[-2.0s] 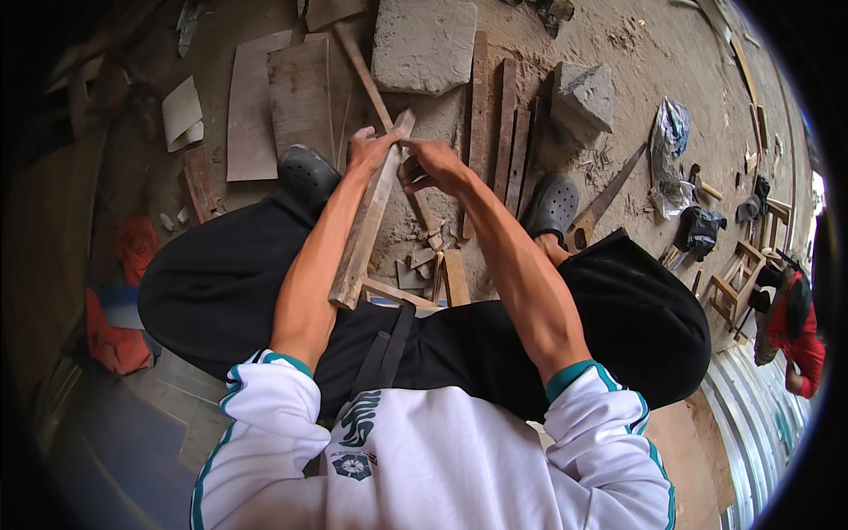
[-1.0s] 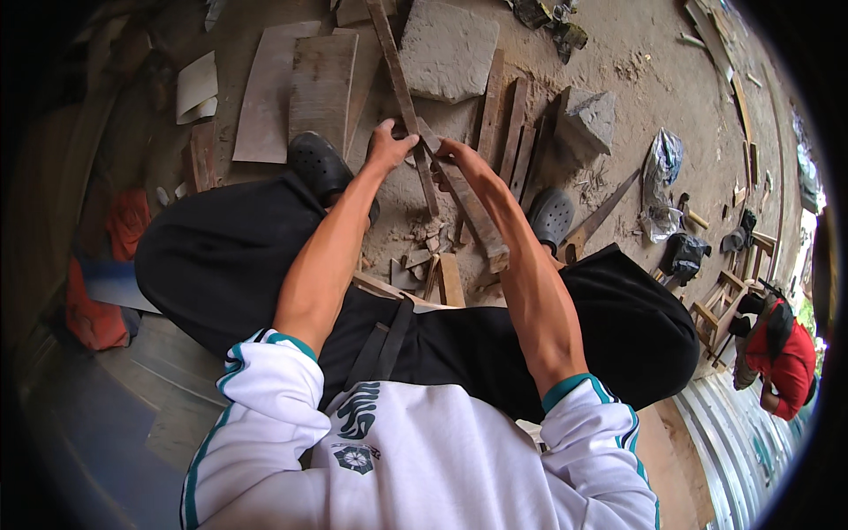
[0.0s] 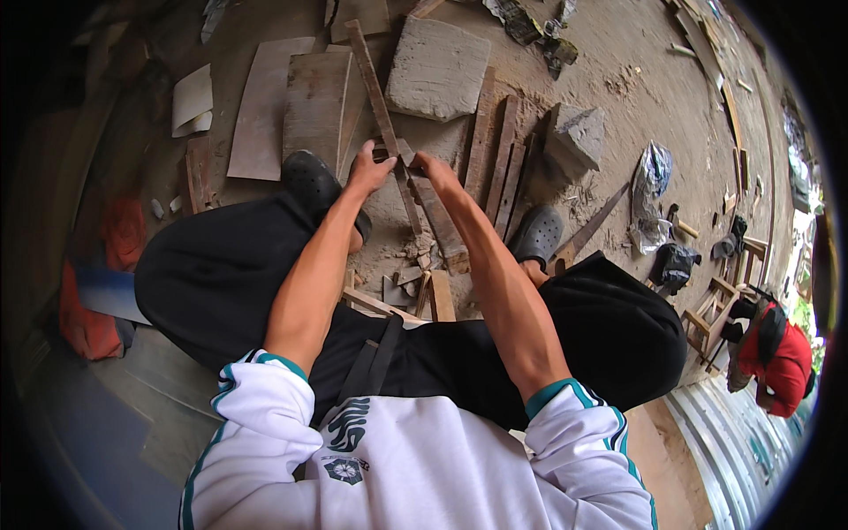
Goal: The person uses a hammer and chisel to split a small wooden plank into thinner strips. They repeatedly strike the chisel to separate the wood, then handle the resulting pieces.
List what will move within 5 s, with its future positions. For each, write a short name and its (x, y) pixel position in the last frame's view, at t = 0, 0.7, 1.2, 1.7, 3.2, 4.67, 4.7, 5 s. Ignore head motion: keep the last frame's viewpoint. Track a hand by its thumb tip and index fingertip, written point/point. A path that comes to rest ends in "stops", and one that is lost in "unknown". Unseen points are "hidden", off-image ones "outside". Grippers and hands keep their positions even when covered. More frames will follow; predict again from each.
long wooden slat: (386, 127) (391, 131) (397, 128) (385, 135) (401, 108) (439, 149) (437, 149) (402, 125)
wooden slat with holes: (432, 203) (438, 206) (455, 195) (424, 204) (509, 144) (527, 134) (524, 131) (497, 106)
left hand: (394, 158)/(380, 144) (399, 158)/(391, 147) (406, 157)/(398, 144) (395, 157)/(387, 146) (417, 137)/(402, 123) (465, 180)/(468, 181) (464, 178)/(467, 180) (444, 162)/(446, 170)
right hand: (414, 155)/(406, 168) (420, 156)/(413, 167) (443, 157)/(423, 158) (416, 179)/(413, 154) (417, 154)/(427, 137) (474, 190)/(476, 166) (473, 191)/(477, 166) (453, 207)/(469, 170)

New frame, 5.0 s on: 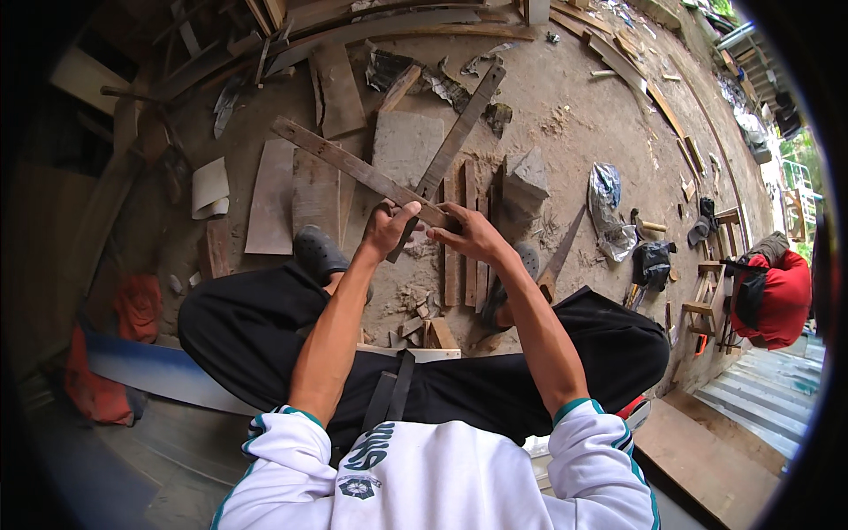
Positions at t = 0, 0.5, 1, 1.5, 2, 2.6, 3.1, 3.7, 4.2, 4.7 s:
long wooden slat: (383, 184) (384, 189) (377, 192) (374, 193) (393, 197) (405, 199) (416, 194) (411, 194) (398, 191) (361, 205)
wooden slat with holes: (445, 156) (430, 154) (418, 150) (416, 150) (451, 165) (454, 179) (460, 184) (467, 174) (480, 182) (432, 252)
left hand: (417, 205)/(421, 214) (407, 200)/(411, 208) (398, 199)/(402, 207) (397, 201)/(400, 209) (418, 214)/(420, 218) (420, 214)/(424, 218) (400, 191)/(414, 213) (422, 211)/(424, 211) (384, 199)/(375, 198) (384, 213)/(388, 226)
right hand: (430, 236)/(438, 212) (457, 230)/(460, 226) (465, 229)/(466, 225) (460, 229)/(461, 225) (432, 217)/(439, 197) (431, 220)/(431, 217) (435, 214)/(436, 214) (428, 215)/(430, 204) (416, 219)/(424, 208) (388, 231)/(397, 213)

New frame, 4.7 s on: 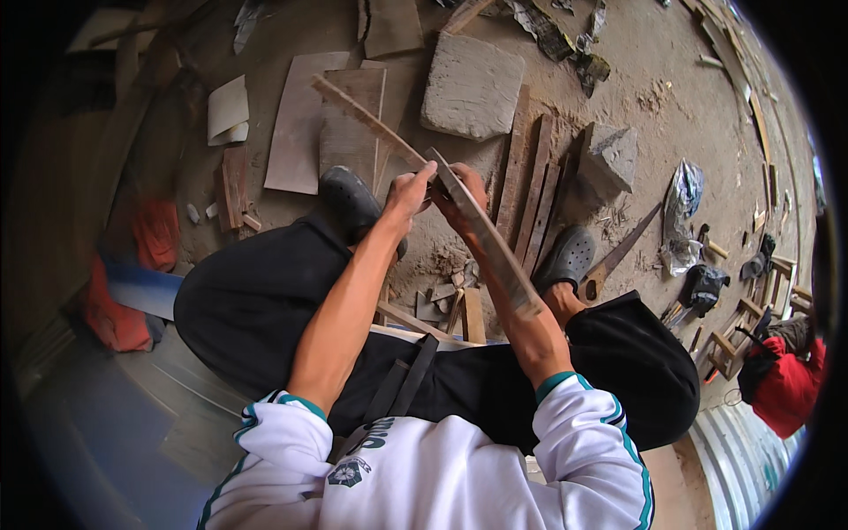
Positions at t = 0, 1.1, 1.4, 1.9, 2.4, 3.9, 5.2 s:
long wooden slat: (404, 151) (391, 162) (393, 162) (390, 161) (388, 161) (376, 155) (383, 183)
wooden slat with holes: (482, 227) (433, 241) (434, 241) (425, 240) (420, 239) (403, 239) (403, 260)
left hand: (432, 166)/(435, 179) (415, 167)/(405, 176) (418, 166)/(401, 177) (414, 165)/(395, 176) (406, 167)/(390, 176) (408, 165)/(391, 175) (412, 175)/(407, 186)
right hand: (434, 188)/(449, 170) (426, 191)/(434, 172) (427, 190)/(434, 171) (426, 189)/(433, 170) (425, 191)/(432, 170) (441, 224)/(452, 216) (418, 211)/(422, 190)

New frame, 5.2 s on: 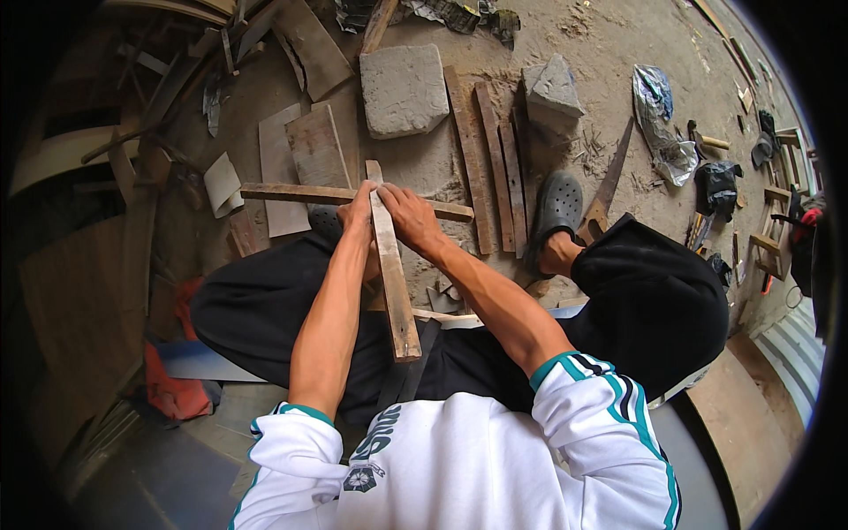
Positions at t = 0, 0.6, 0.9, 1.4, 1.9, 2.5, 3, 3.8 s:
long wooden slat: (351, 197) (372, 193) (382, 178) (390, 185) (386, 150) (422, 107) (445, 74) (431, 141)
wooden slat with holes: (391, 258) (410, 251) (424, 240) (439, 249) (478, 154) (476, 85) (479, 57) (468, 115)
flat square concrete block: (404, 91) (404, 91) (404, 91) (404, 91) (404, 91) (404, 91) (413, 97) (428, 186)
left hand: (374, 182)/(375, 194) (396, 177)/(394, 187) (414, 166)/(409, 176) (421, 174)/(415, 185) (415, 150)/(412, 174) (412, 106)/(416, 125) (403, 82)/(379, 63) (412, 152)/(403, 140)
right hand: (388, 210)/(384, 191) (409, 202)/(405, 188) (421, 192)/(420, 178) (430, 199)/(427, 181) (429, 186)/(434, 171) (445, 121)/(451, 131) (458, 81)/(459, 93) (446, 147)/(449, 155)

